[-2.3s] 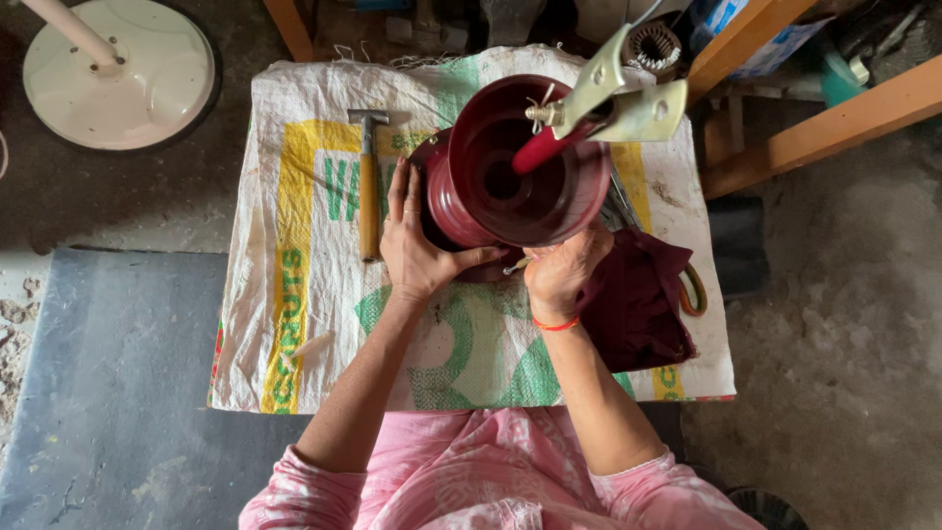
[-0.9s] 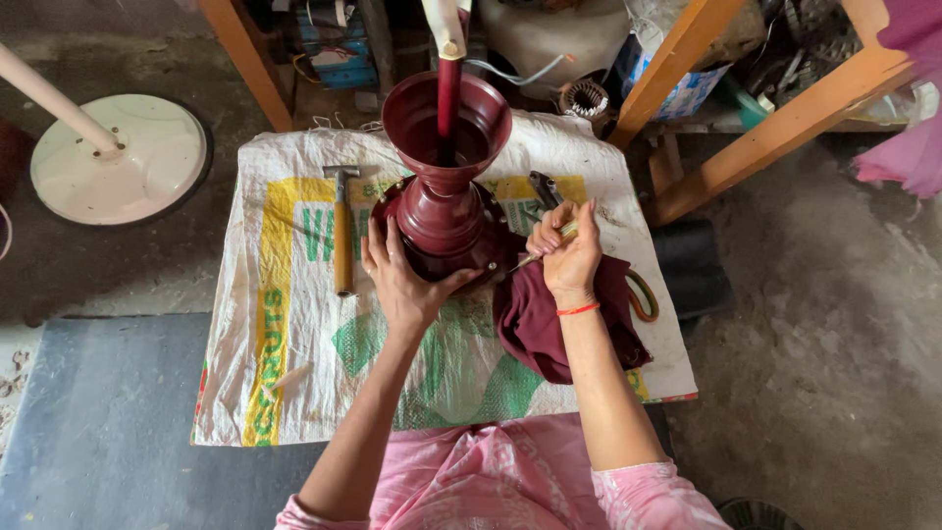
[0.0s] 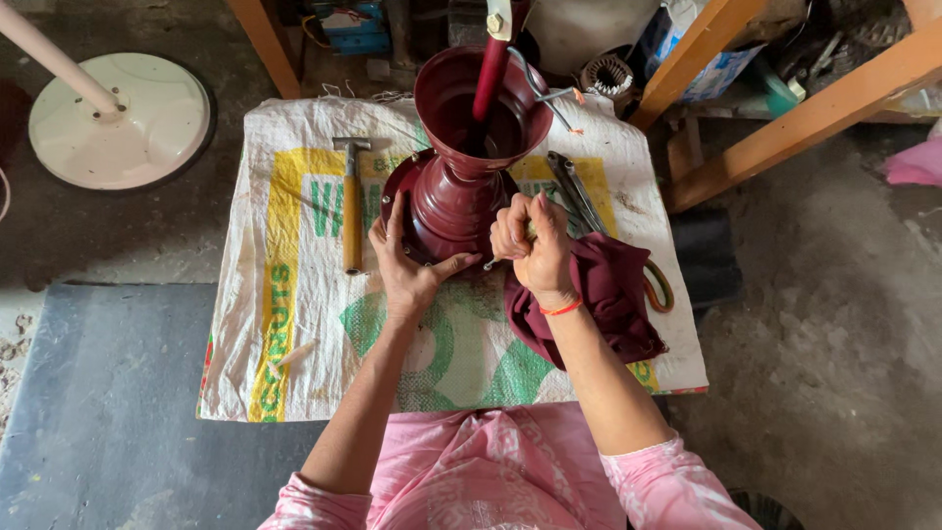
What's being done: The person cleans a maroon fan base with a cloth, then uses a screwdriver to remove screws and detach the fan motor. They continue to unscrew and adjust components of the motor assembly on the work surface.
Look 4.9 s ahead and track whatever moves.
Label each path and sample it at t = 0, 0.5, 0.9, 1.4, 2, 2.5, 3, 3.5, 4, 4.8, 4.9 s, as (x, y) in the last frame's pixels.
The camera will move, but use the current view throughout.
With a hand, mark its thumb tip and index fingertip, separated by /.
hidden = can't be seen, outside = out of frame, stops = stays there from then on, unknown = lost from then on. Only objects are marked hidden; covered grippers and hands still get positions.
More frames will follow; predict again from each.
yellow-handled screwdriver: (517, 243) (508, 251) (517, 238) (497, 255) (492, 260) (489, 264) (491, 265) (590, 239) (588, 213) (542, 222) (540, 221)
left hand: (477, 261)/(400, 193) (478, 262)/(401, 193) (479, 264)/(404, 193) (477, 261)/(403, 191) (479, 256)/(400, 189) (481, 255)/(398, 190) (480, 257)/(397, 192) (442, 261)/(411, 171) (484, 251)/(380, 194) (485, 258)/(411, 188) (484, 257)/(410, 189)
right hand: (546, 195)/(526, 239) (523, 209)/(524, 237) (552, 175)/(524, 232) (510, 225)/(517, 254) (503, 232)/(519, 262) (515, 228)/(527, 265) (542, 215)/(530, 256) (638, 190)/(618, 209) (653, 167)/(603, 202) (562, 177)/(552, 209) (558, 178)/(549, 210)

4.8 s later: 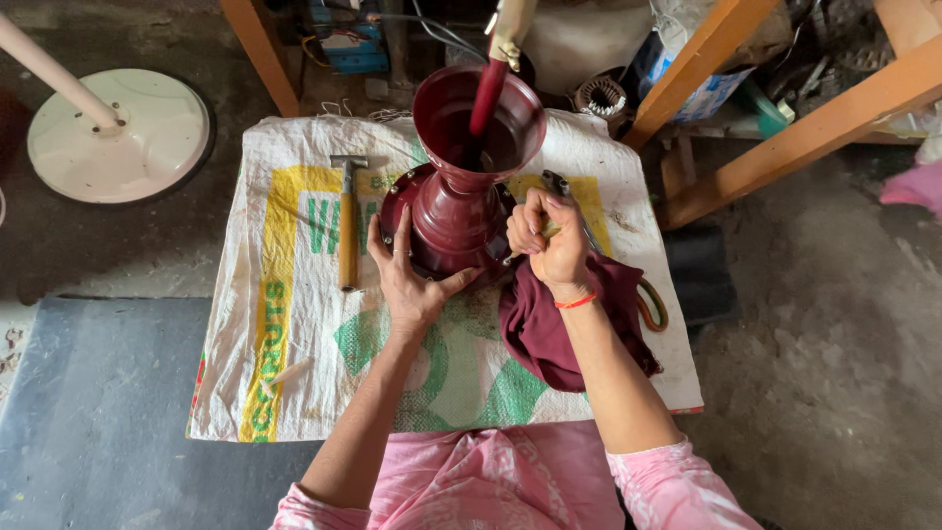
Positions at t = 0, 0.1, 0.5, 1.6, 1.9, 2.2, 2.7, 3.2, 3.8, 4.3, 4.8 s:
maroon ceiling fan assembly: (464, 183) (467, 179) (470, 185) (482, 201) (483, 204) (475, 204) (480, 195) (474, 189) (480, 190) (494, 201) (488, 202)
yellow-handled screwdriver: (536, 240) (530, 236) (522, 236) (499, 259) (505, 255) (510, 258) (523, 249) (497, 237) (473, 248) (481, 256) (483, 260)
right hand: (555, 196)/(546, 227) (551, 197)/(542, 228) (542, 204)/(536, 228) (537, 232)/(534, 262) (549, 228)/(546, 262) (572, 214)/(550, 253) (596, 204)/(552, 223) (510, 256)/(527, 242) (523, 268)/(530, 265) (528, 277)/(536, 275) (530, 276)/(538, 272)

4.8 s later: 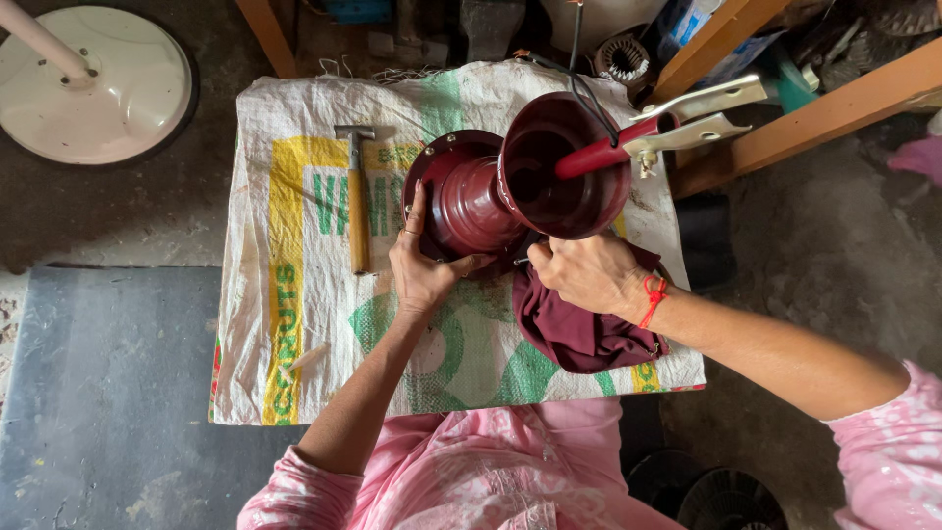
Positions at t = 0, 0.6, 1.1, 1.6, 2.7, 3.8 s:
maroon ceiling fan assembly: (517, 184) (479, 157) (491, 165) (508, 167) (505, 178) (487, 167)
yellow-handled screwdriver: (527, 261) (584, 212) (616, 192) stops
round metal motor stator: (621, 59) (621, 59) (628, 62) hidden (581, 212) (571, 209)
left hand: (492, 259)/(417, 177) (489, 251)/(404, 188) (492, 248)/(412, 178) (497, 234)/(414, 166) (513, 219)/(453, 147) (517, 145)/(518, 132)
right hand: (556, 262)/(565, 259) (583, 201)/(594, 204) (613, 75)/(646, 64) (613, 76)/(651, 39) (559, 247)/(588, 176) (549, 234)/(586, 182)

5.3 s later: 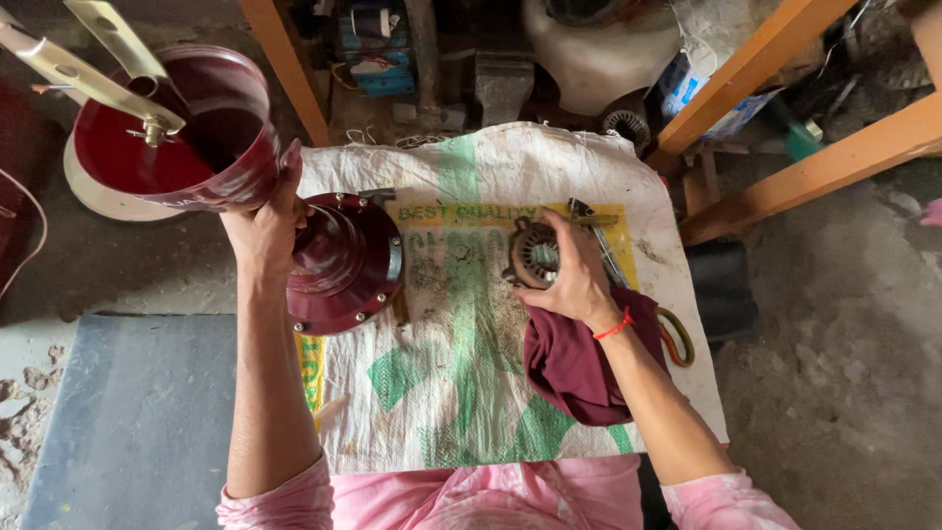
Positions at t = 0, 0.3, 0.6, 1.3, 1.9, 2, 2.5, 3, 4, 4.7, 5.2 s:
maroon ceiling fan assembly: (265, 199) (274, 207) (290, 222) stops
round metal motor stator: (539, 255) (499, 263) (503, 263) (500, 264) (496, 255) (493, 253) (495, 248) (491, 248) (485, 243) stops
left hand: (299, 156)/(281, 159) (314, 169)/(267, 151) (331, 220)/(279, 193) (465, 268)/(447, 259) (489, 252)/(469, 230) (493, 261)/(470, 231) (495, 270)/(476, 232) (495, 260)/(474, 240) (485, 255)/(461, 227) stops
right hand: (522, 289)/(548, 212) (486, 307)/(502, 212) (542, 231)/(546, 219) (527, 242)/(541, 246) (532, 246)/(525, 226) (524, 248)/(524, 222) (513, 243)/(519, 230) (519, 241)/(523, 240) (520, 244)/(528, 238) (510, 244)/(522, 244) (515, 243)/(531, 245)

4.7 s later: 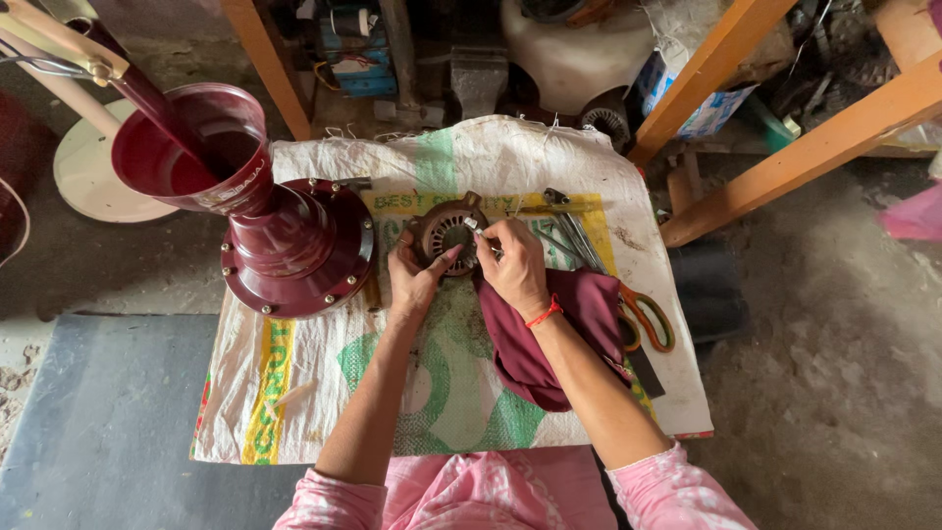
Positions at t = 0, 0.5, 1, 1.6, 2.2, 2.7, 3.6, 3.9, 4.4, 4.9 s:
maroon cloth: (548, 339) (548, 339) (548, 339) (548, 339) (560, 340) (660, 250) (662, 251) (622, 283) (637, 241) (617, 238)
right hand: (477, 237)/(489, 237) (484, 237)/(500, 239) (474, 238)/(487, 236) (501, 228)/(516, 239) (525, 318)/(523, 288) (721, 217)/(716, 204) (678, 235)/(670, 231) (638, 276)/(631, 271) (627, 229)/(628, 198) (473, 240)/(486, 217)

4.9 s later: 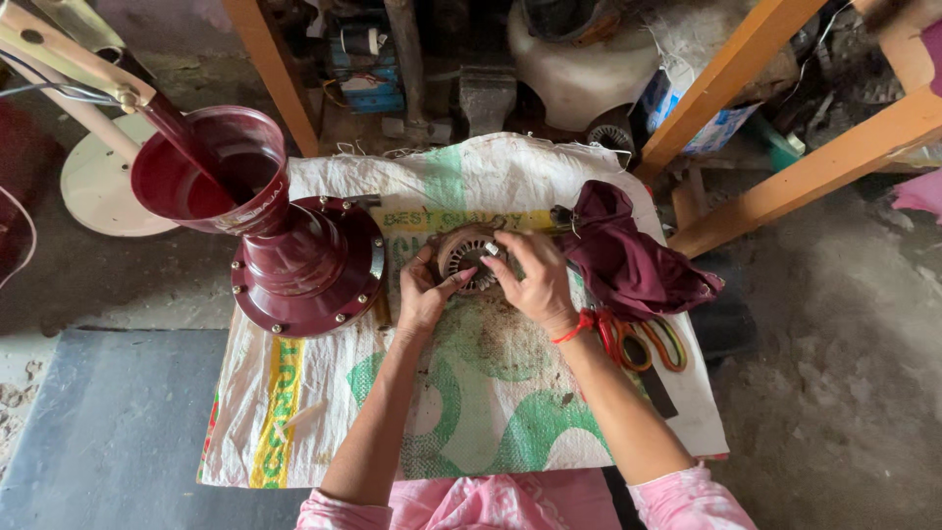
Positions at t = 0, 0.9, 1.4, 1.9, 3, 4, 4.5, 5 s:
right hand: (488, 256)/(501, 233) (495, 256)/(498, 253) (484, 258)/(505, 254) (492, 253)/(505, 259) (494, 240)/(501, 253) (493, 249)/(501, 254) (487, 252)/(499, 255) (525, 246)/(532, 252)

